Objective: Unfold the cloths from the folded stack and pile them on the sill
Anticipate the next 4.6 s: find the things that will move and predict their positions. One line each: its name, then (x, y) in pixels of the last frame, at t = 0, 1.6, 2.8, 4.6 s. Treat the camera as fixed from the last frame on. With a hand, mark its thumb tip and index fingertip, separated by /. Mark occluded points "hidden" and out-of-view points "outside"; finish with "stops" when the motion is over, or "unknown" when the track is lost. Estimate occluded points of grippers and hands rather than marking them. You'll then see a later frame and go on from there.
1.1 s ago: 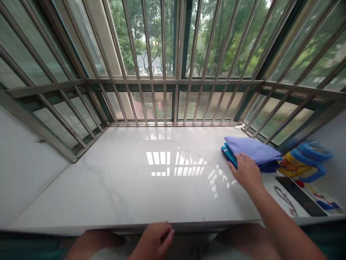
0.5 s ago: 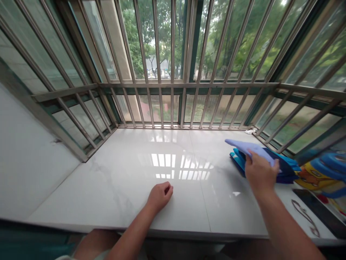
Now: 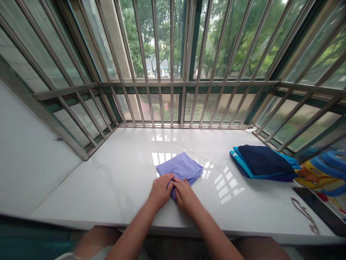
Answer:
lavender printed shirt: (180, 170) (172, 148) (174, 146) (174, 154)
right hand: (177, 191)/(170, 182) (178, 151)/(184, 140) (176, 145)/(176, 150) (175, 149)/(173, 140)

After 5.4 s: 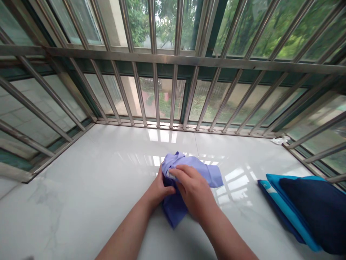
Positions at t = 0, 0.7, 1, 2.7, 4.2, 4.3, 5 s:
lavender printed shirt: (181, 177) (182, 176) (170, 182) hidden (126, 163) stops
dark navy shirt: (319, 210) (319, 210) (319, 210) (319, 210) (250, 154) (175, 163) (159, 173)
left hand: (172, 181)/(170, 160) (150, 161)/(163, 155) (148, 161)/(161, 154) (161, 166)/(171, 166) (152, 157)/(161, 158) (161, 162)/(168, 162) (177, 175)/(177, 163)
right hand: (181, 175)/(170, 169) (232, 161)/(227, 158) (183, 185)/(174, 165) unknown

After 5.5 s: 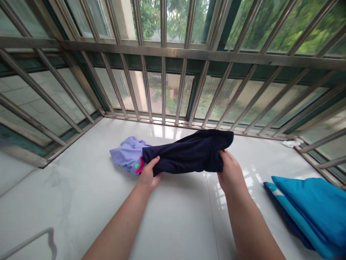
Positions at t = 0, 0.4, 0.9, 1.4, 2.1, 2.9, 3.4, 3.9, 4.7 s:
dark navy shirt: (187, 154) (183, 172) (213, 159) (178, 164) (188, 177) (185, 193) (241, 152) (172, 204) (177, 162)
left hand: (161, 157)/(159, 151) (172, 171)/(173, 162) (163, 156)/(166, 151) (171, 160)/(175, 164) (159, 165)/(162, 159) (177, 168)/(175, 162) (172, 166)/(176, 159) unknown
right hand: (217, 150)/(214, 148) (192, 173)/(190, 155) (215, 156)/(216, 159) (170, 185)/(170, 184) (237, 147)/(230, 151) (188, 171)/(187, 171) (240, 166)/(238, 160) (191, 169)/(197, 149) (185, 164)/(184, 156)

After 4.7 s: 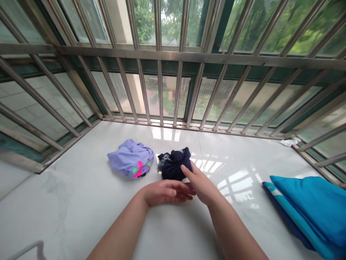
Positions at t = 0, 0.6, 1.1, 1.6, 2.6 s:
dark navy shirt: (174, 164) (134, 157) (114, 162) stops
bright blue shirt: (314, 208) (314, 208) (321, 206) (291, 191) (177, 169)
left hand: (176, 193)/(189, 191) (152, 157)/(148, 156) (170, 165)/(174, 162) (170, 164)/(176, 165) (172, 166)/(175, 160)
right hand: (183, 165)/(182, 158) (235, 154)/(242, 154) (261, 175)/(264, 174) (237, 157)/(233, 153) (194, 162)/(186, 165)

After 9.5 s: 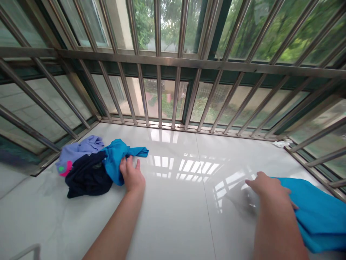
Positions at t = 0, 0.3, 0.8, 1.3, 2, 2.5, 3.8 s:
bright blue shirt: (315, 210) (315, 210) (313, 208) (243, 166) (180, 175) (181, 179) (183, 210)
left hand: (128, 157)/(125, 156) (156, 157)/(159, 154) (130, 157)/(127, 152) (159, 158)/(166, 159) (165, 183)/(182, 175) unknown

